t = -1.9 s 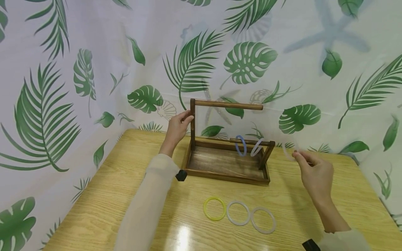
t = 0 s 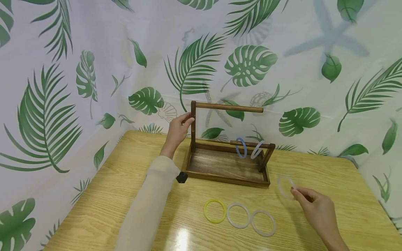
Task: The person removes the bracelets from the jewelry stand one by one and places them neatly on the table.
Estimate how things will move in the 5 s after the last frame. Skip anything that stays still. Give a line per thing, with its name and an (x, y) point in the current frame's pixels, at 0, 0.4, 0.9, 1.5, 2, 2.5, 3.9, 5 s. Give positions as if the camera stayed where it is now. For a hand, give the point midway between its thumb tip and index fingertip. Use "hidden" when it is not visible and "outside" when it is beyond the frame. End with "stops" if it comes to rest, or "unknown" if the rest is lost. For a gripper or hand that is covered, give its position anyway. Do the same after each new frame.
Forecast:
translucent pale pink bracelet: (286, 187) (287, 195) (289, 207) (289, 215) (291, 218) (291, 222) (289, 225) (289, 225)
right hand: (291, 185) (291, 191) (292, 200) (291, 207) (293, 207) (295, 210) (295, 214) (295, 215)

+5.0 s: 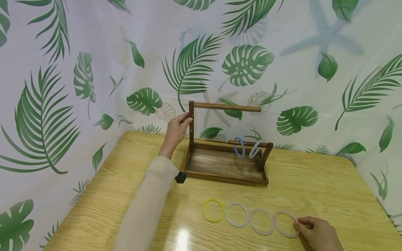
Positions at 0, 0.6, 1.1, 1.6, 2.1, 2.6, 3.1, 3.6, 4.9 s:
right hand: (293, 214) (294, 212) (295, 203) (293, 187) (293, 170) (288, 158) (281, 150) (274, 146) (268, 143)

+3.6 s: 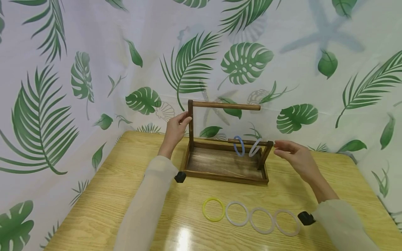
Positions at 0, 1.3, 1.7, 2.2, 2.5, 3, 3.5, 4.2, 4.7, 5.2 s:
left hand: (198, 115) (198, 115) (198, 115) (195, 119) (199, 125) (222, 139) (233, 147) (245, 149) (249, 151) (247, 152)

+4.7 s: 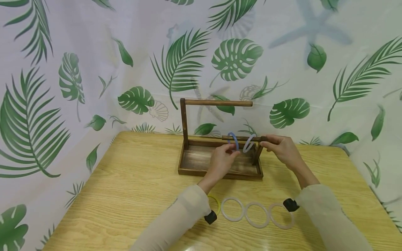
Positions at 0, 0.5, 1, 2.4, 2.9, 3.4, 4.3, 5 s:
blue bracelet: (233, 142) (233, 142) (232, 143) (226, 143) (219, 142) (211, 144) (197, 151) (190, 166)
left hand: (242, 147) (241, 148) (238, 148) (228, 145) (220, 143) (213, 145) (198, 152) (191, 164)

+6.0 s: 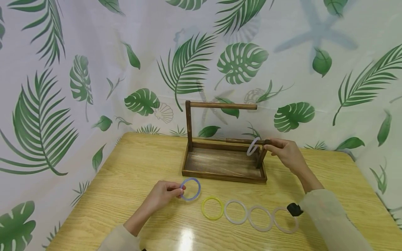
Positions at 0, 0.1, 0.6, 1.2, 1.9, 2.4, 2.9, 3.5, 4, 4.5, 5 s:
blue bracelet: (190, 189) (190, 191) (190, 197) (191, 201) stops
left hand: (192, 185) (192, 186) (192, 192) (192, 192) (191, 192) (191, 193) (191, 190) (196, 180) (205, 171) (217, 163) (227, 157)

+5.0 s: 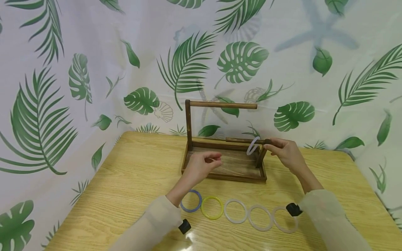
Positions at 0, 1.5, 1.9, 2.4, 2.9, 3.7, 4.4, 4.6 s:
pale lavender bracelet: (253, 146) (253, 146) (253, 146) (253, 145) (253, 145) (252, 145) (241, 146) (238, 146)
left hand: (227, 156) (247, 148) (250, 147) (253, 148) (254, 148) (253, 149) (243, 148) (240, 148)

